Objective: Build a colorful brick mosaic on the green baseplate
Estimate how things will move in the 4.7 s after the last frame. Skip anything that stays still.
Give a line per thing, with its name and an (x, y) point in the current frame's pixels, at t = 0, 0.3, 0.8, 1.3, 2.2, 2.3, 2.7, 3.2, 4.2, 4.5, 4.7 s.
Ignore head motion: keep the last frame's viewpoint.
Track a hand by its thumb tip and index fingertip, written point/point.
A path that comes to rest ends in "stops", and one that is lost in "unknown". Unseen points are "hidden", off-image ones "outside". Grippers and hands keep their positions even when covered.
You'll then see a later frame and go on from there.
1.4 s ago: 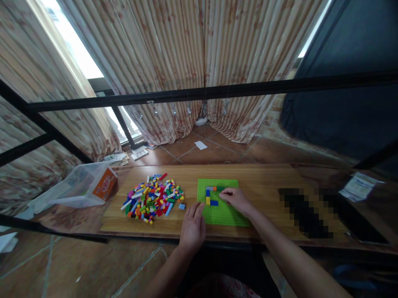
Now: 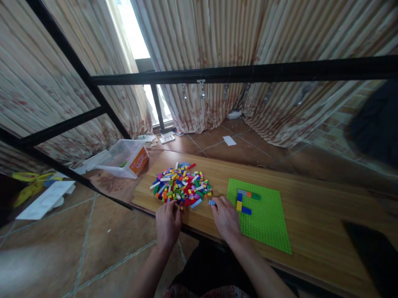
small orange brick: hidden hidden hidden hidden hidden hidden hidden (209, 215) (255, 209) stops
short light blue brick: (212, 203) (212, 202) hidden hidden (220, 201) stops
left hand: (178, 208)/(177, 202) (184, 209)/(184, 203) (183, 211)/(182, 204) (177, 212)/(176, 203) (157, 197)/(155, 196) (158, 197)/(157, 196) (160, 197)/(160, 195) (208, 219)/(209, 215) (242, 218)/(249, 208) (240, 222)/(252, 209) (242, 222)/(252, 211)
right hand: (213, 205)/(211, 203) (214, 205)/(211, 198) (190, 205)/(189, 199) (200, 203)/(198, 199) (179, 228)/(176, 216) (184, 224)/(182, 211) (192, 224)/(190, 211) (221, 226)/(217, 213) (258, 212)/(255, 199) stops

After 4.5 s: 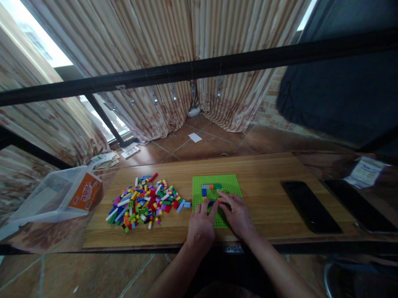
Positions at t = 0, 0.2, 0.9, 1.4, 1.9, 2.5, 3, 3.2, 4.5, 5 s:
left hand: (209, 220)/(217, 202) (210, 219)/(217, 203) (208, 218)/(217, 202) (205, 219)/(206, 202) (197, 225)/(203, 214) (145, 239)/(148, 227) (122, 234)/(119, 223) (118, 222)/(115, 214) (136, 190)/(140, 187) (139, 192)/(139, 183)
right hand: (222, 203)/(216, 192) (221, 203)/(216, 192) (228, 200)/(226, 189) (241, 204)/(237, 197) (201, 184)/(204, 171) (196, 184)/(203, 171) (197, 193)/(204, 178) (198, 193)/(205, 179) (254, 178)/(241, 178) (247, 194)/(242, 191)

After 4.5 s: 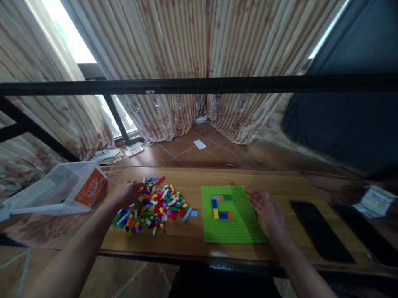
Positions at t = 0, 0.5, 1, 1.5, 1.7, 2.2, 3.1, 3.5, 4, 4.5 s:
yellow brick: hidden (140, 194) (242, 229) (244, 227) (244, 227) (235, 212) (234, 210) (234, 210) (234, 211) (231, 204)
left hand: (143, 191)/(147, 189) (150, 194)/(150, 185) (245, 238)/(240, 231) (245, 227)/(239, 226) (245, 229)/(239, 227) (225, 225)/(229, 213) (235, 231)/(235, 214) (233, 229)/(235, 214) (226, 224)/(230, 211) (217, 199)/(221, 191)
right hand: (266, 194)/(251, 191) (260, 210)/(253, 206) (245, 237)/(239, 226) (246, 235)/(238, 222) (245, 231)/(238, 223) (237, 216)/(233, 200) (240, 214)/(236, 201) (238, 212)/(233, 206) (238, 214)/(234, 205) (234, 209)/(230, 201)

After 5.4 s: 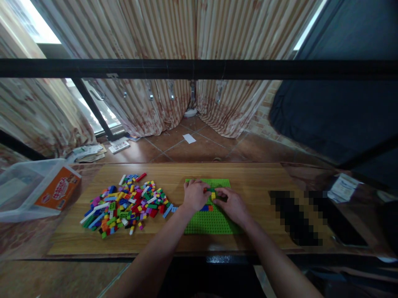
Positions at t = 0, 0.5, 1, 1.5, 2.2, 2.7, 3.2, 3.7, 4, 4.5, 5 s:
small black brick: hidden hidden hidden hidden hidden hidden hidden hidden hidden (98, 241) (145, 248)
left hand: (208, 192)/(210, 189) (211, 193)/(209, 189) (210, 193)/(209, 189) (209, 191)/(208, 188) (216, 200)/(210, 187) (213, 217)/(208, 201) (97, 255)/(99, 244) (99, 244)/(100, 233) (101, 241)/(103, 233) (101, 241)/(102, 242) (146, 249)/(147, 249)
right hand: (214, 200)/(214, 192) (214, 202)/(214, 192) (215, 203)/(216, 193) (221, 193)/(220, 191) (229, 200)/(228, 197) unknown

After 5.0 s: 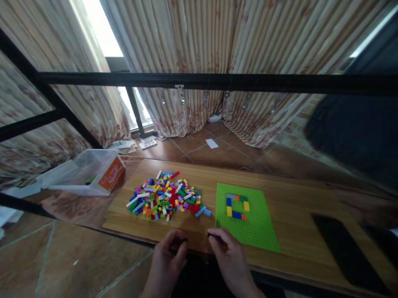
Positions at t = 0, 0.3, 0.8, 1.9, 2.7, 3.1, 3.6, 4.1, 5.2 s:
small black brick: (210, 235) (259, 225) (251, 210) (250, 210) (248, 209) stops
small black brick: (184, 240) (222, 234) (226, 227) hidden hidden (237, 230) (237, 229) (252, 221) (249, 212)
left hand: (185, 241)/(185, 241) (223, 237)/(227, 236) (226, 231)/(229, 229) (241, 232)/(245, 219) (241, 236)/(245, 227) (238, 232)/(241, 231) (237, 232)/(239, 230) (239, 229)/(243, 223) (240, 222)/(246, 212)
right hand: (211, 236)/(207, 233) (261, 227)/(256, 222) (254, 213)/(250, 211) (255, 209)/(252, 210) (246, 207)/(251, 212) (259, 204)/(255, 208) (243, 233)/(235, 224) (256, 225)/(251, 223) (250, 211)/(249, 215)

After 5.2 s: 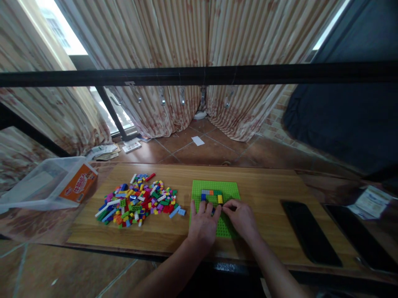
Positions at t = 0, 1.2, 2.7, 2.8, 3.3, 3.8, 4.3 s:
small lime green brick: hidden hidden hidden hidden (125, 219) (122, 220) (152, 237)
short light blue brick: (182, 212) (182, 212) (176, 218) (176, 219) (173, 218) (172, 220) (162, 222)
left hand: (213, 218)/(220, 208) (182, 251)/(191, 237) (135, 240)/(140, 229) (130, 238)/(134, 226) (124, 222)/(127, 217) (122, 219)/(124, 218) (154, 242)/(159, 231)
right hand: (223, 206)/(223, 210) (224, 207)/(220, 208) (173, 222)/(174, 217) (171, 224)/(174, 217) (174, 224)/(174, 219) (175, 222)/(174, 217) (153, 242)/(152, 236)

